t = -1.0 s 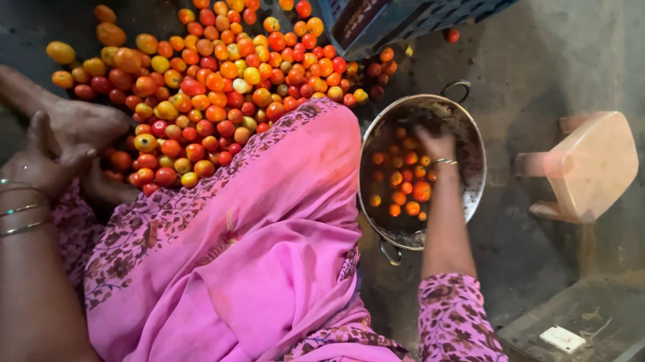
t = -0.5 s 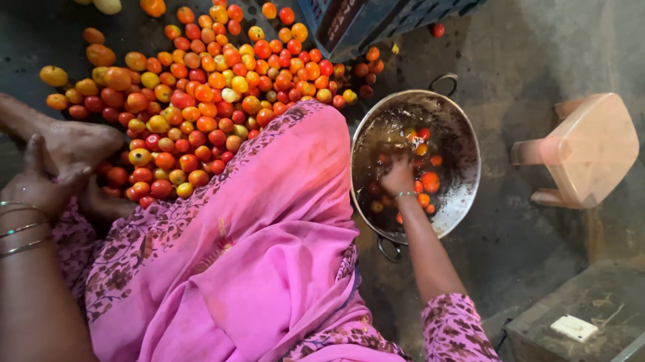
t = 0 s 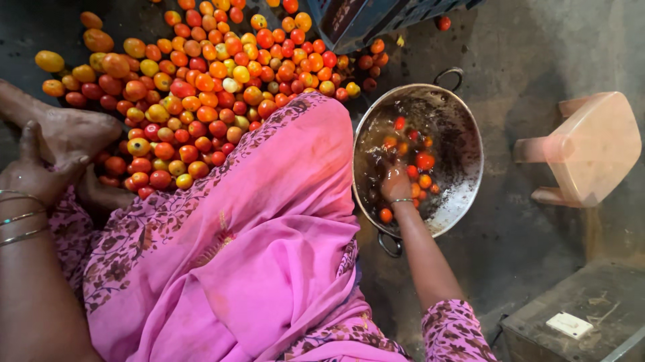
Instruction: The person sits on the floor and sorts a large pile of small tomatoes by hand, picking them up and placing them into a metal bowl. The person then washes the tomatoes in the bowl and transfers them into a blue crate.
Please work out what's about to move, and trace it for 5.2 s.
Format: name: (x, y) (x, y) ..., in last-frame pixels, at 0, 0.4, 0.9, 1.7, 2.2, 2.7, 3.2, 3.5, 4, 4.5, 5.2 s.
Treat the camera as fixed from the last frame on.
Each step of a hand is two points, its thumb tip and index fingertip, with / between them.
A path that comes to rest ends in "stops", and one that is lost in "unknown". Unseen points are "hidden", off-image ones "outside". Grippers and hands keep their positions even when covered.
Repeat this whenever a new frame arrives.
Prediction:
batch of small wet tomatoes: (410, 169) (411, 167) (407, 170) (395, 167) stops
left hand: (102, 152)/(21, 106) (104, 151)/(20, 106) (106, 144)/(28, 99) (111, 137)/(43, 92) (106, 137)/(47, 94) (108, 137)/(57, 98) (110, 136)/(84, 117) (108, 137)/(95, 121) (107, 135)/(101, 127) (106, 135)/(95, 132) (107, 133)/(105, 126)
right hand: (382, 172)/(382, 151) (383, 161)/(391, 169) (381, 184)/(384, 176) (406, 169)/(419, 143) (399, 160)/(402, 160) (413, 164)/(409, 158) (370, 190)/(378, 174) (371, 182)/(374, 183) (358, 191)/(370, 176) (361, 198)/(373, 178) (367, 190)/(361, 183)

